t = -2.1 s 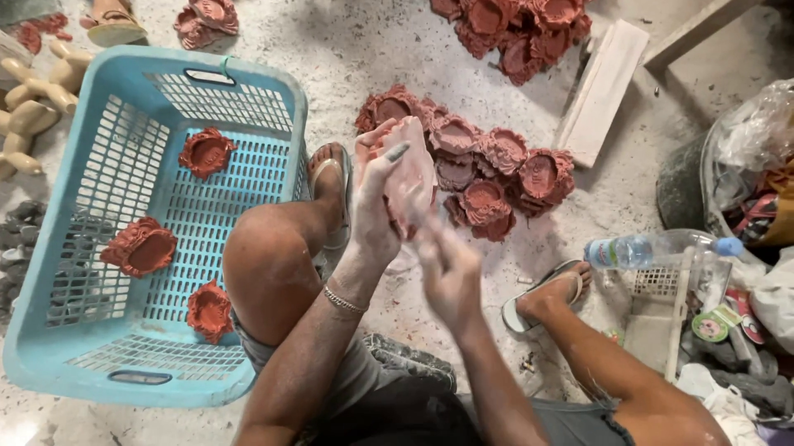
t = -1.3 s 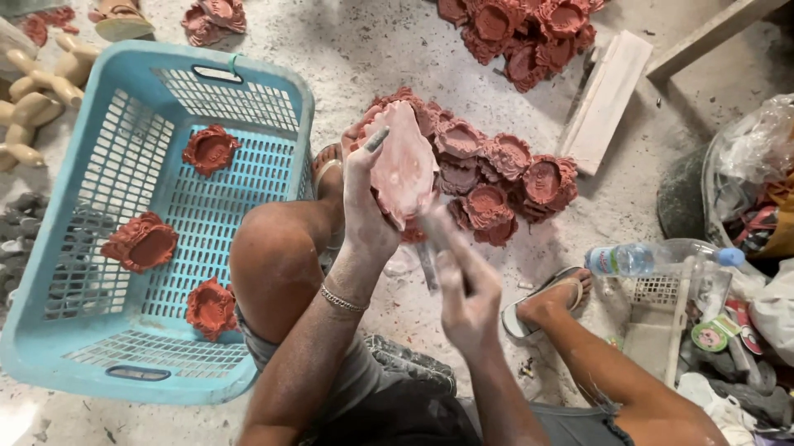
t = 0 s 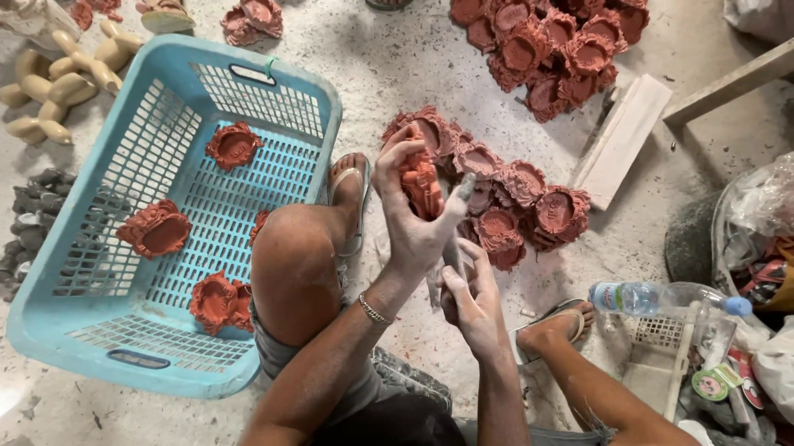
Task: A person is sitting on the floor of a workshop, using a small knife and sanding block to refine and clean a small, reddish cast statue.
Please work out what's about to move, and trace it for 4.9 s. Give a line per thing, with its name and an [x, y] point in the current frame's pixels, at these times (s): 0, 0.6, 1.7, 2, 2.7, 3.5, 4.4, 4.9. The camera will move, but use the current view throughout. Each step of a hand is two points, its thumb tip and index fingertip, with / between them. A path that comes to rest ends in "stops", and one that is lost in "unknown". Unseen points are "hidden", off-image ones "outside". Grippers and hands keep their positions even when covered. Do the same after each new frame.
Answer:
reddish cast statue: [422, 186] [402, 177] [413, 178] [414, 179] [425, 172] [423, 179] [391, 175] [408, 173]
gray sanding block: [452, 258] [450, 274] [464, 267] [452, 249] [444, 255] [449, 272] [436, 258] [503, 263]
left hand: [471, 183]/[421, 142] [437, 161]/[395, 135] [435, 161]/[403, 143] [445, 168]/[416, 146] [452, 178]/[430, 150] [446, 202]/[421, 155] [410, 173]/[378, 145] [413, 211]/[364, 166]
right hand: [450, 267]/[451, 238] [452, 276]/[442, 259] [461, 262]/[456, 254] [458, 264]/[470, 228] [452, 266]/[453, 229] [459, 265]/[448, 222] [443, 285]/[438, 250] [487, 289]/[504, 239]

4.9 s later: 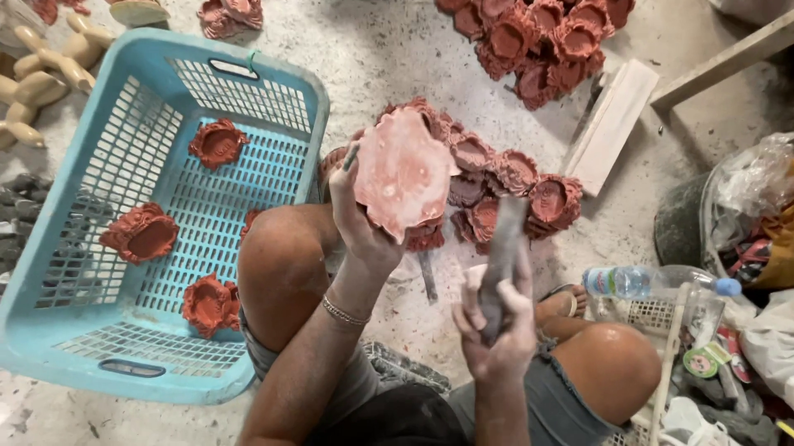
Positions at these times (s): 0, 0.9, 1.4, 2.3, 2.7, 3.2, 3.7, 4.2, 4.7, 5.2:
reddish cast statue: [402, 172] [406, 170] [411, 184] [424, 181] [418, 181] [425, 186] [439, 195] [459, 193] [461, 200] [457, 210]
gray sanding block: [501, 260] [424, 248] [446, 224] [461, 225] [444, 253] [451, 244] [460, 275] [473, 265] [475, 272] [466, 281]
left hand: [408, 211]/[356, 167] [388, 161]/[376, 145] [409, 180]/[392, 149] [423, 191]/[402, 153] [416, 195]/[399, 146] [474, 207]/[435, 150] [486, 218]/[444, 158] [491, 222]/[456, 172] [493, 232]/[462, 181] [501, 238]/[471, 182]
right hand: [486, 287]/[501, 235] [428, 286]/[425, 243] [448, 269]/[450, 229] [461, 264]/[462, 226] [455, 275]/[451, 229] [451, 266]/[448, 221] [467, 229]/[441, 237] [474, 251]/[455, 246] [475, 254]/[455, 251] [476, 246]/[470, 265]

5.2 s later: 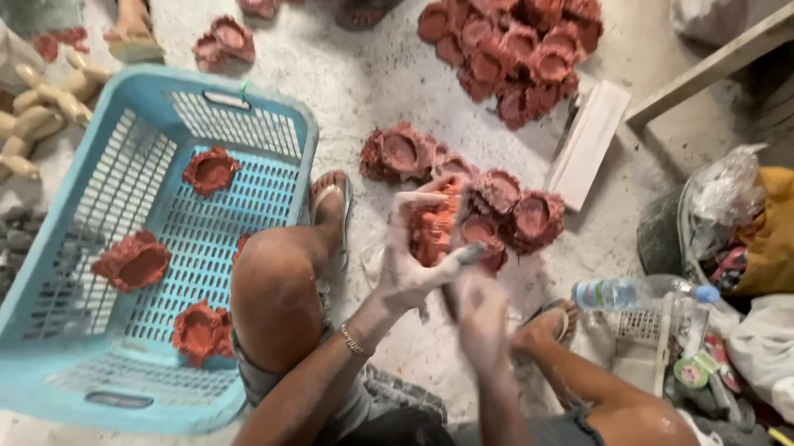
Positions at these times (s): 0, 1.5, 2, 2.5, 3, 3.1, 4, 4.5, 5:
reddish cast statue: [438, 224] [450, 223] [417, 225] [431, 231] [436, 231] [430, 223] stops
gray sanding block: [450, 292] [438, 249] [426, 277] [430, 272] [477, 240] [481, 241] [543, 288] [546, 366] [559, 365]
left hand: [480, 250]/[449, 198] [425, 192]/[449, 180] [412, 203]/[436, 186] [426, 193]/[456, 186] [419, 194]/[463, 180] [420, 176]/[463, 170] [421, 168]/[451, 161] stops
right hand: [459, 258]/[454, 277] [439, 280]/[438, 239] [436, 303]/[426, 283] [443, 302]/[436, 273] [478, 275]/[482, 225] [488, 273]/[505, 221] [548, 317]/[544, 286] [567, 403]/[524, 378] [562, 370]/[527, 378]

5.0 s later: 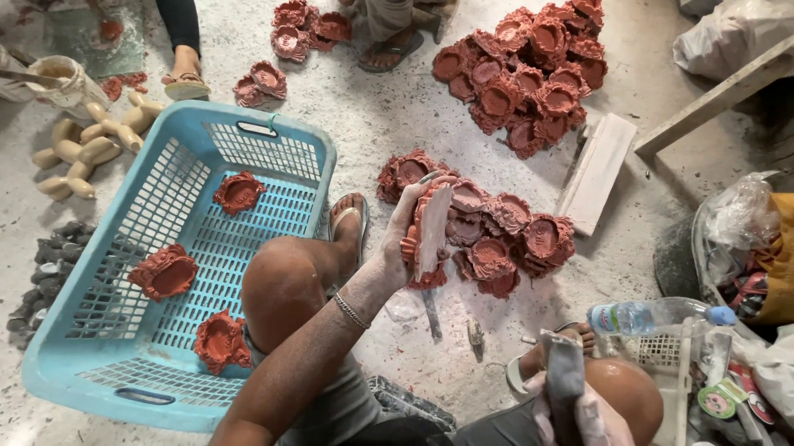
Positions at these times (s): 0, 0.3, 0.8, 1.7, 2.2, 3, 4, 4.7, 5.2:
reddish cast statue: [429, 230] [429, 230] [422, 231] [435, 242] [498, 239] [501, 302] [488, 229] [480, 230] [486, 233]
gray sanding block: [563, 378] [522, 391] [539, 381] [560, 345] [570, 289] [579, 253] [520, 271] [518, 258] [550, 258]
left hand: [421, 188]/[451, 178] [419, 184]/[450, 203] [411, 183]/[448, 208] [435, 192]/[443, 173] [535, 244]/[506, 177] [518, 315]/[516, 246] [483, 203]/[486, 210] [480, 208]/[477, 201] [493, 212]/[490, 188]
right hand: [567, 383]/[531, 390] [534, 409]/[497, 395] [530, 409]/[497, 391] [541, 352]/[524, 346] [523, 288]/[525, 267] [540, 256]/[539, 265] [520, 282]/[551, 249] [529, 262]/[542, 234] [557, 272]/[565, 228]

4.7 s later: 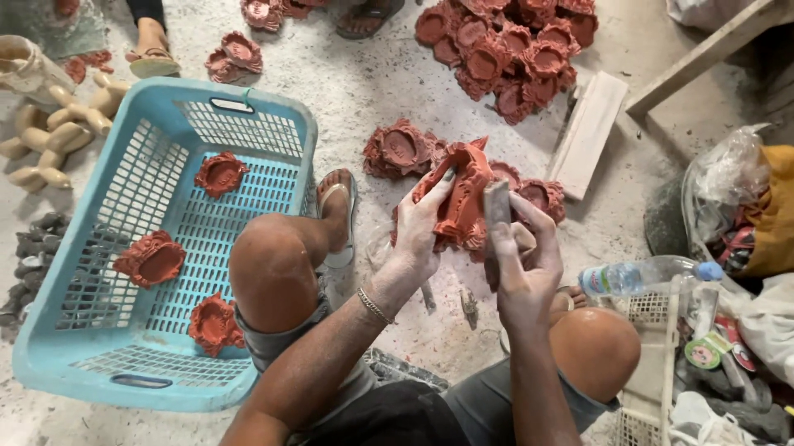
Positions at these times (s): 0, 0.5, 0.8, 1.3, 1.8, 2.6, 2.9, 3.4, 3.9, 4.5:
reddish cast statue: [460, 195] [465, 198] [479, 212] [467, 208] [470, 217] [459, 226] [472, 241] [477, 231] [481, 256] [485, 263]
gray sanding block: [498, 221] [529, 219] [535, 227] [557, 228] [542, 237] [528, 234] [518, 232] [519, 217] [506, 222] [515, 231]
left hand: [458, 172]/[456, 166] [470, 175]/[467, 151] [484, 187]/[479, 161] [476, 186]/[473, 162] [473, 191]/[473, 170] [457, 217]/[461, 203] [466, 214]/[462, 190] [475, 210]/[467, 185] [490, 268]/[515, 192] [500, 270]/[519, 203]
right hand: [508, 224]/[521, 194] [536, 232]/[544, 187] [553, 230]/[544, 195] [577, 225]/[531, 217] [551, 208]/[556, 194] [535, 216]/[535, 209] [535, 212]/[516, 214] [523, 213]/[514, 207] [504, 226]/[507, 218] [530, 227]/[515, 234]

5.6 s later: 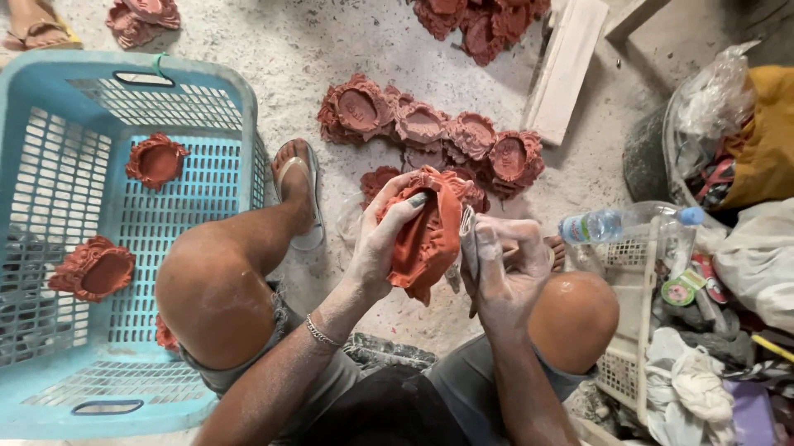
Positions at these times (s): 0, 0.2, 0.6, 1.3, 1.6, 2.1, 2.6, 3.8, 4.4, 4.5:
reddish cast statue: [428, 232] [432, 230] [432, 232] [437, 241] [459, 242] [444, 221] [441, 216] [435, 207] [442, 208] [439, 196]
gray sanding block: [469, 248] [475, 251] [469, 231] [477, 251] [511, 242] [490, 215] [481, 201] [478, 205] [479, 197] [441, 226]
left hand: [422, 204]/[428, 177] [430, 203]/[425, 169] [430, 199]/[436, 172] [430, 198]/[453, 205] [466, 294]/[471, 235] [454, 238]/[451, 214] [446, 220]/[431, 227] [443, 216]/[426, 222] [443, 219]/[433, 214] [438, 216]/[428, 209]
right hand: [491, 227]/[490, 235] [498, 239]/[496, 233] [475, 240]/[486, 218] [449, 258]/[477, 227] [480, 243]/[515, 211] [487, 233]/[492, 188] [480, 218]/[478, 183] [487, 229]/[474, 182] [476, 223]/[459, 225] [465, 236]/[450, 241]

